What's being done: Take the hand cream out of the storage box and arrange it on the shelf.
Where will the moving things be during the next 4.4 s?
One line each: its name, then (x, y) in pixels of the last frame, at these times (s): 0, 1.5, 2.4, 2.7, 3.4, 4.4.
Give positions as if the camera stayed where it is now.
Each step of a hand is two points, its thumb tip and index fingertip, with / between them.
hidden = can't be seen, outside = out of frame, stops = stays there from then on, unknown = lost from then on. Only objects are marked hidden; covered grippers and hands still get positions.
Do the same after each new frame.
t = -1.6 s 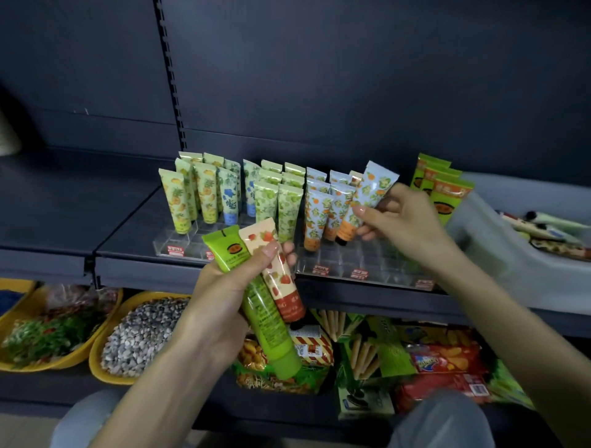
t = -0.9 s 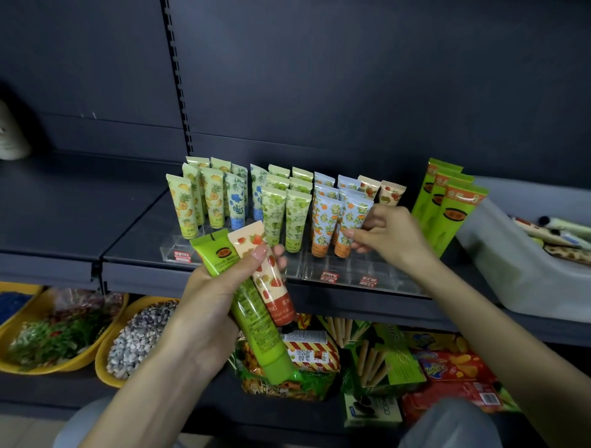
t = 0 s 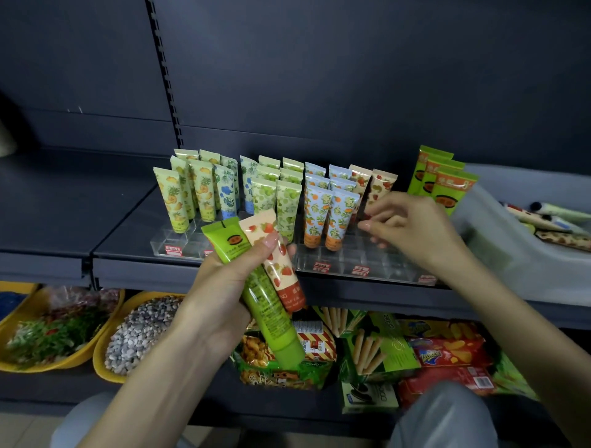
strawberry-print hand cream tube: (276, 262) (394, 186) (362, 209) stops
large lime green hand cream tube: (258, 294) (304, 263) (280, 258) (276, 261) (293, 260) (417, 257)
left hand: (281, 238)/(282, 231) (329, 197)/(330, 206) (297, 190)/(304, 196) (292, 194)/(300, 199) (307, 184)/(321, 198) (453, 210)/(475, 234)
right hand: (358, 224)/(364, 214) (388, 187)/(400, 171) (360, 205)/(376, 192) (361, 205)/(377, 188) (375, 186)/(381, 177) (453, 175)/(449, 181)

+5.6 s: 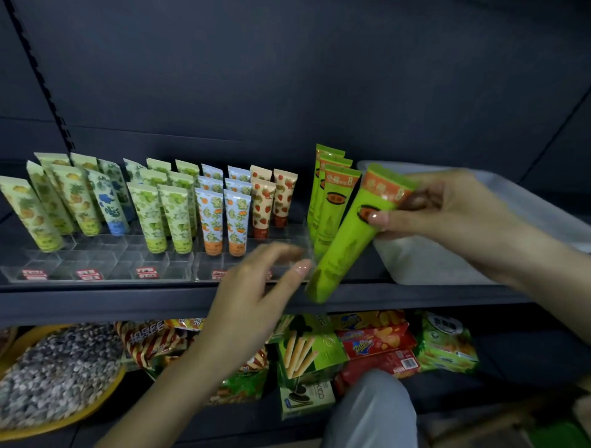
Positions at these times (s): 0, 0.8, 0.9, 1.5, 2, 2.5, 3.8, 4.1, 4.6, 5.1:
large lime green hand cream tube: (357, 233) (344, 225) (342, 226) (338, 224) stops
strawberry-print hand cream tube: (460, 225) (460, 225) (460, 225) (460, 225) (460, 225) (460, 225) (470, 220) (487, 194) (499, 180) (449, 229)
left hand: (312, 264)/(314, 254) (300, 293)/(284, 268) (298, 291)/(284, 269) (299, 295)/(283, 269) (338, 282)/(327, 255) (470, 241)/(434, 217) (467, 226)/(428, 218) (495, 207)/(451, 178) (502, 174)/(510, 176) (447, 221)/(458, 210)
right hand: (375, 222)/(357, 204) (343, 218)/(347, 211) (339, 219)/(348, 211) (337, 215)/(341, 207) (376, 217)/(379, 201) (465, 231)/(462, 217) (474, 233)/(469, 225) (489, 215)/(482, 205) (496, 209)/(484, 205) (428, 219)/(422, 194)

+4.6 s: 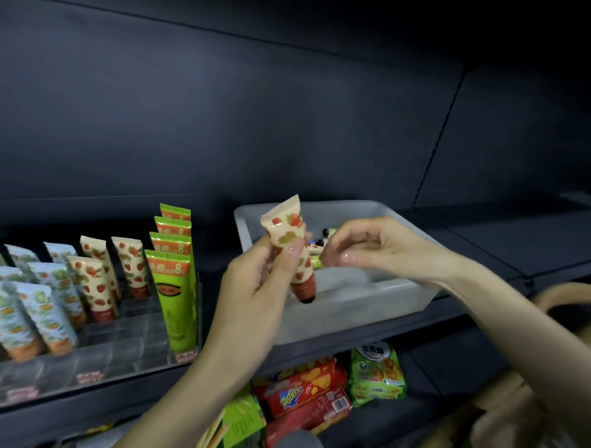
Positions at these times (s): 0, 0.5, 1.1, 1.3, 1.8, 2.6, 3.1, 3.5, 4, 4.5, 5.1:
strawberry-print hand cream tube: (293, 249) (249, 312) (249, 308) (246, 309) (246, 309) (241, 288) (222, 295) (172, 328) (103, 373) (15, 394) outside
yellow-green pineapple-print hand cream tube: (302, 264) (302, 264) (303, 272) (304, 275) (303, 281) (312, 235) (236, 305) (153, 360) (12, 438) outside outside
strawberry-print hand cream tube: (311, 252) (311, 252) (311, 252) (325, 271) (323, 277) (331, 249) hidden hidden hidden hidden hidden
left hand: (299, 241)/(317, 237) (248, 302)/(273, 280) (245, 295)/(269, 268) (243, 295)/(270, 273) (241, 293)/(267, 273) (239, 271)/(270, 263) (221, 277)/(253, 253) (184, 293)/(222, 278) (128, 326)/(170, 302) (62, 339)/(93, 328) outside
right hand: (327, 265)/(326, 257) (308, 262)/(307, 234) (303, 276)/(309, 257) (303, 280)/(313, 265) (302, 286)/(315, 273) (315, 242)/(326, 244) (255, 294)/(249, 279) (193, 336)/(204, 316) (119, 382)/(160, 364) (102, 380)/(174, 369) outside

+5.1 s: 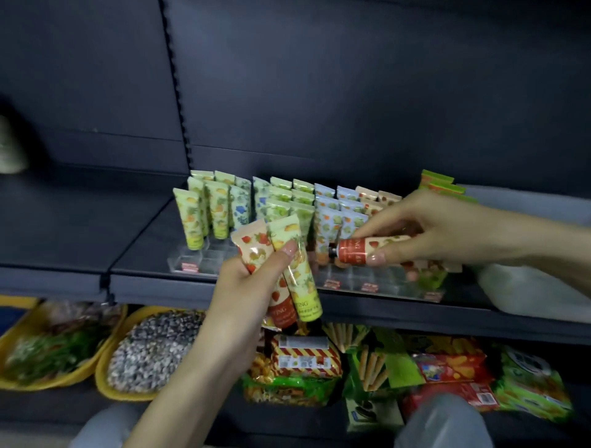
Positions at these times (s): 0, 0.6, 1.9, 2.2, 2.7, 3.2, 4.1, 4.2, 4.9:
strawberry-print hand cream tube: (267, 275) (254, 270) (310, 245) (314, 246) (310, 246) (329, 264) (248, 297) (225, 300) (113, 305)
yellow-green pineapple-print hand cream tube: (296, 270) (282, 265) (336, 242) (339, 244) (335, 244) (357, 264) (282, 258) (261, 259) (207, 219)
strawberry-print hand cream tube: (375, 250) (351, 237) (384, 225) (381, 228) (381, 229) (379, 237) stops
left hand: (296, 246)/(309, 254) (281, 241)/(291, 247) (338, 221)/(347, 222) (339, 222)/(348, 222) (335, 222)/(343, 222) (363, 245)/(366, 243) (281, 279)/(296, 271) (255, 280)/(274, 275) (122, 270)/(132, 269)
right hand: (366, 260)/(340, 250) (347, 238)/(352, 227) (385, 211)/(393, 201) (383, 217)/(390, 207) (385, 217)/(391, 207) (391, 184)/(388, 184) (275, 212)/(285, 214) (254, 225)/(262, 222) (202, 206)/(216, 196)

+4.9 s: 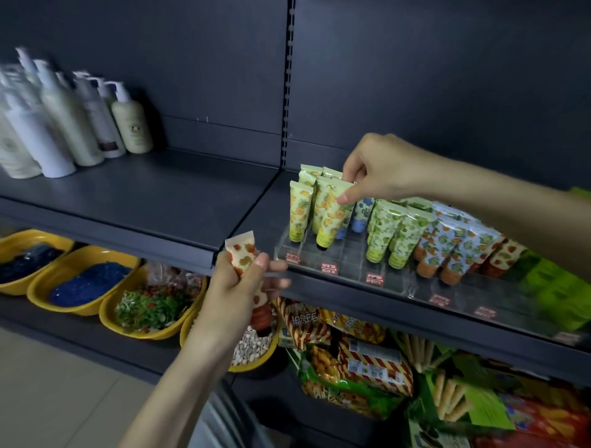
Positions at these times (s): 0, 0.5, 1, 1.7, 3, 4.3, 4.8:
strawberry-print hand cream tube: (250, 283) (265, 283) (265, 285) (267, 284) (314, 286) (539, 284) (516, 252)
yellow-green pineapple-print hand cream tube: (333, 214) (320, 210) (319, 217) stops
left hand: (261, 253)/(266, 253) (277, 264)/(283, 254) (276, 265)/(282, 252) (279, 264)/(286, 254) (331, 267)/(334, 256) (549, 305)/(532, 298) (461, 326)/(434, 301)
right hand: (331, 201)/(345, 192) (314, 194)/(325, 181) (313, 205)/(329, 197) (315, 208)/(342, 200) (344, 187)/(352, 190) (565, 271)/(574, 271) (516, 240)/(529, 237)

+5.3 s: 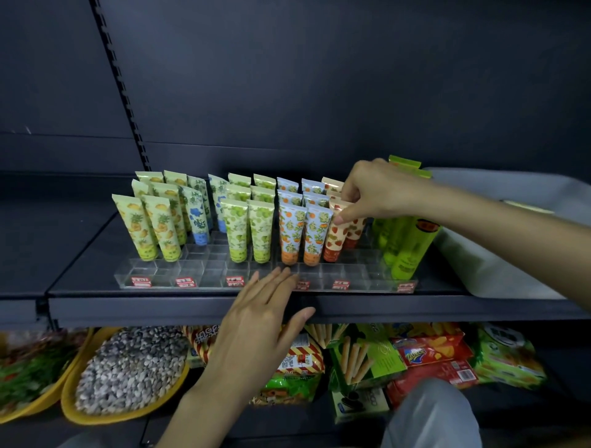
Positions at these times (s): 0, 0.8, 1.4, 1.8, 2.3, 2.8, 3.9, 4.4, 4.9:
bunch of three small hand cream tubes: hidden hidden (524, 219) (524, 219) (524, 219) (526, 225) (540, 226) outside (584, 238)
left hand: (311, 308)/(296, 283) (314, 302)/(305, 270) (549, 270)/(497, 224) (572, 224)/(537, 192) (524, 217)/(511, 195) (543, 215)/(522, 193) (550, 217)/(519, 193) (574, 198)/(515, 176) (582, 182)/(560, 186)
right hand: (327, 219)/(344, 213) (337, 218)/(345, 205) (522, 183)/(504, 169) (551, 220)/(538, 209) (528, 225)/(523, 205) (525, 232)/(521, 216) (534, 243)/(527, 234) outside outside/(579, 246)

